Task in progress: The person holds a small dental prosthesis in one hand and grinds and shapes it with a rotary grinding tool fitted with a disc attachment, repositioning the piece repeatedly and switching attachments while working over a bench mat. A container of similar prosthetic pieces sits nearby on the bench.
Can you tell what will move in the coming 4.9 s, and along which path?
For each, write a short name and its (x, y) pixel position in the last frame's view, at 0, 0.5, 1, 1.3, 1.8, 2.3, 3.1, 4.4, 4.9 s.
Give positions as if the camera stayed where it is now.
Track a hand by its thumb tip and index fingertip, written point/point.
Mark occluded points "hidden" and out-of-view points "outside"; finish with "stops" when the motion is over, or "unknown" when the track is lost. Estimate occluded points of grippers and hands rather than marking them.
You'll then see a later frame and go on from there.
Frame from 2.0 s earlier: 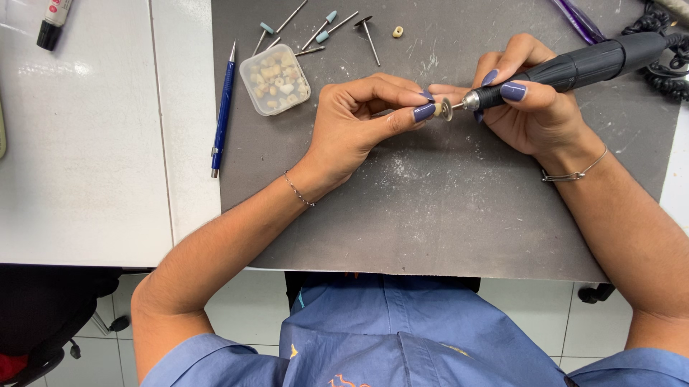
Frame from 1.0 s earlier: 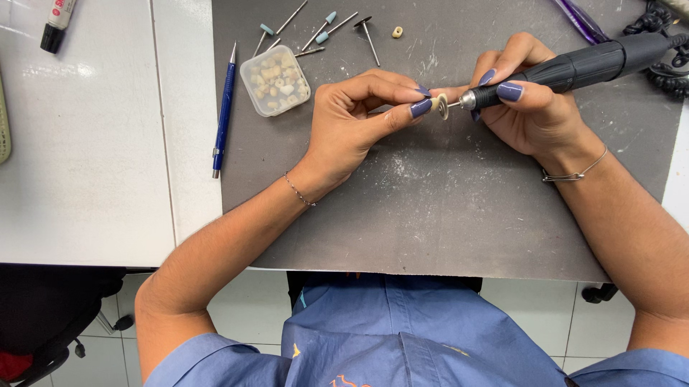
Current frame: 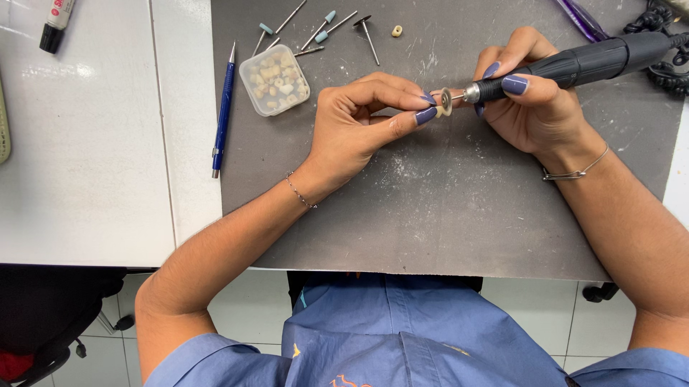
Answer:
small ivory dental bridge: (440, 111) (440, 105) (438, 106) (438, 105) (438, 105) (439, 107) (439, 104) (436, 98) (435, 98)
left hand: (416, 118)/(422, 103) (414, 113)/(420, 101) (412, 114)/(418, 102) (413, 114)/(419, 100) (411, 115)/(417, 101) (412, 117)/(417, 103) (412, 110)/(396, 82) (407, 103)/(385, 91) (407, 104)/(390, 92)
right hand: (510, 80)/(507, 83) (517, 72)/(511, 76) (508, 77)/(503, 81) (507, 76)/(502, 79) (506, 76)/(500, 80) (507, 75)/(499, 81) (506, 73)/(499, 73) (523, 55)/(514, 53) (509, 65)/(504, 70)

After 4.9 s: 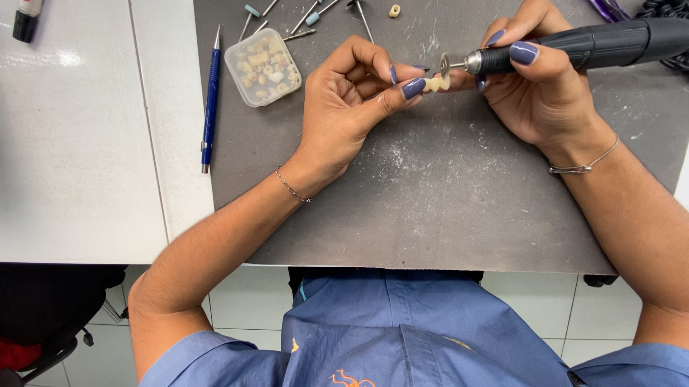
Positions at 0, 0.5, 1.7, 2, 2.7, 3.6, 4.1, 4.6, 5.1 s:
black rotary grinding tool: (573, 49) (572, 50) (571, 50) (575, 51) (574, 50) (572, 74) (570, 73) (567, 76) (559, 86)
small ivory dental bridge: (436, 83) (436, 83) (428, 82) (410, 74) (422, 75) (436, 92) stops
left hand: (407, 90)/(389, 77) (406, 88)/(383, 82) (407, 90)/(409, 72) (400, 77)/(394, 66) (411, 91)/(413, 46) (413, 98)/(419, 80) (410, 97)/(414, 82) (410, 94)/(410, 66) (411, 93)/(413, 65)
right hand: (514, 46)/(509, 51) (512, 50)/(506, 54) (515, 48)/(505, 50) (521, 45)/(513, 49) (529, 60)/(521, 76) (511, 93)/(508, 84) (509, 91)/(506, 81) (507, 94)/(501, 83) (487, 102)/(486, 89)

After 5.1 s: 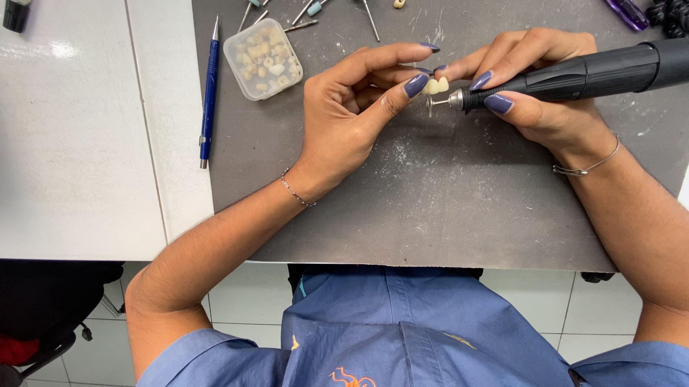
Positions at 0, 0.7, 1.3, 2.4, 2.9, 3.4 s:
black rotary grinding tool: (564, 81) (564, 81) (563, 83) (559, 86) (568, 65) (560, 63)
left hand: (412, 88)/(415, 58) (410, 86)/(413, 61) (406, 86)/(408, 62) (404, 86)/(403, 66) (403, 81)/(400, 61) (402, 79)/(397, 59)
right hand: (490, 97)/(490, 84) (486, 101)/(488, 85) (490, 98)/(493, 84) (481, 101)/(486, 85) (515, 73)/(511, 61) (502, 75)/(500, 65)

